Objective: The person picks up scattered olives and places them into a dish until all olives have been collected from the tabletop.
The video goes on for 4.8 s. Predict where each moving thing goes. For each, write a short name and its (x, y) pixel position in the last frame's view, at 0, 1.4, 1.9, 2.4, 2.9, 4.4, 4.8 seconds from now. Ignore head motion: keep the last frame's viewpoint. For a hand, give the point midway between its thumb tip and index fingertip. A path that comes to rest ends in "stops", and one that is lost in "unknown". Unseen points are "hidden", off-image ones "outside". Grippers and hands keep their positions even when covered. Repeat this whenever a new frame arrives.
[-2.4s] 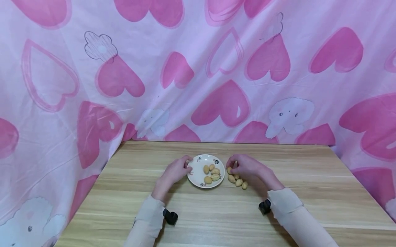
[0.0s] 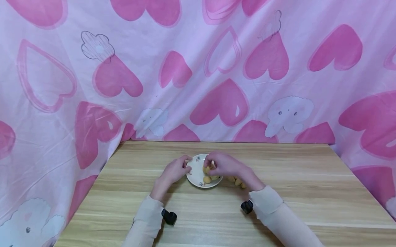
yellow olive: (207, 169) (199, 173) (196, 175) stops
right hand: (208, 172) (203, 173) (212, 171) (219, 171) (224, 171) (236, 175) (235, 176)

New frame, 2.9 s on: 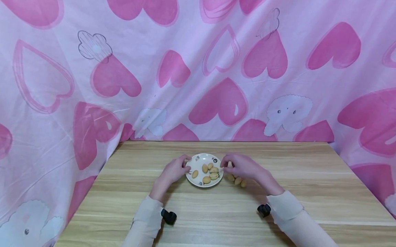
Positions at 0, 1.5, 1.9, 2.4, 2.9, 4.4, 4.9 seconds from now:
yellow olive: (235, 176) (235, 174) (235, 174) (235, 173) (233, 171) (211, 170) (207, 170)
right hand: (224, 170) (235, 174) (235, 175) (235, 175) (233, 173) (212, 172) (206, 172)

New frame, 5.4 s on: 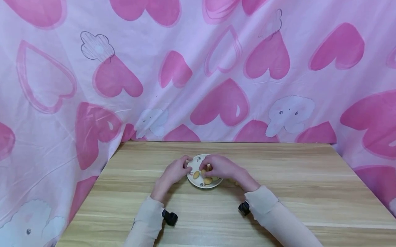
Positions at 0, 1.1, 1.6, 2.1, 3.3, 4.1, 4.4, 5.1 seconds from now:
yellow olive: (231, 179) (231, 179) (231, 179) (231, 179) (230, 177) (225, 169) (221, 167) (216, 163)
right hand: (203, 174) (213, 173) (219, 175) (224, 175) (231, 178) (224, 171) (221, 168) (215, 163)

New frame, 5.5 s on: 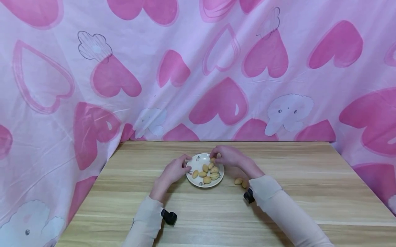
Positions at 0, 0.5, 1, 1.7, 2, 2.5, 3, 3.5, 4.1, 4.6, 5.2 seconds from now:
yellow olive: (238, 181) (238, 181) (238, 181) (238, 181) (238, 181) (238, 181) (236, 180) (227, 171) (211, 166) (201, 167) (198, 168)
right hand: (213, 161) (212, 162) (220, 164) (229, 171) (232, 174) (236, 180) (236, 183) (228, 173) (211, 168) (201, 167) (198, 169)

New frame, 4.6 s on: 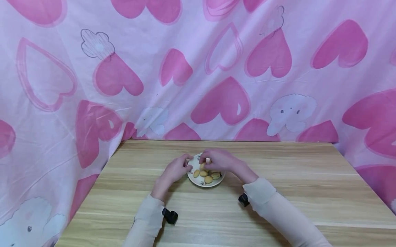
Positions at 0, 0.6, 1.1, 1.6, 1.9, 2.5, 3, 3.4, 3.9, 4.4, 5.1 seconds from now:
yellow olive: (246, 184) (246, 184) (246, 184) (246, 184) (246, 184) (246, 184) (245, 184) (236, 176) (225, 168) (217, 164) (206, 160)
right hand: (203, 167) (200, 168) (209, 169) (222, 173) (230, 177) (242, 185) (245, 187) (236, 179) (224, 171) (217, 166) (205, 161)

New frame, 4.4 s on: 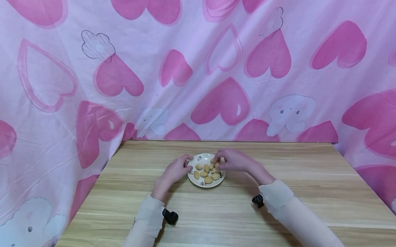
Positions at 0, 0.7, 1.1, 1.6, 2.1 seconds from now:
yellow olive: (217, 165) (206, 160) (204, 160) stops
right hand: (217, 166) (205, 162) (203, 162) (203, 160) (205, 158)

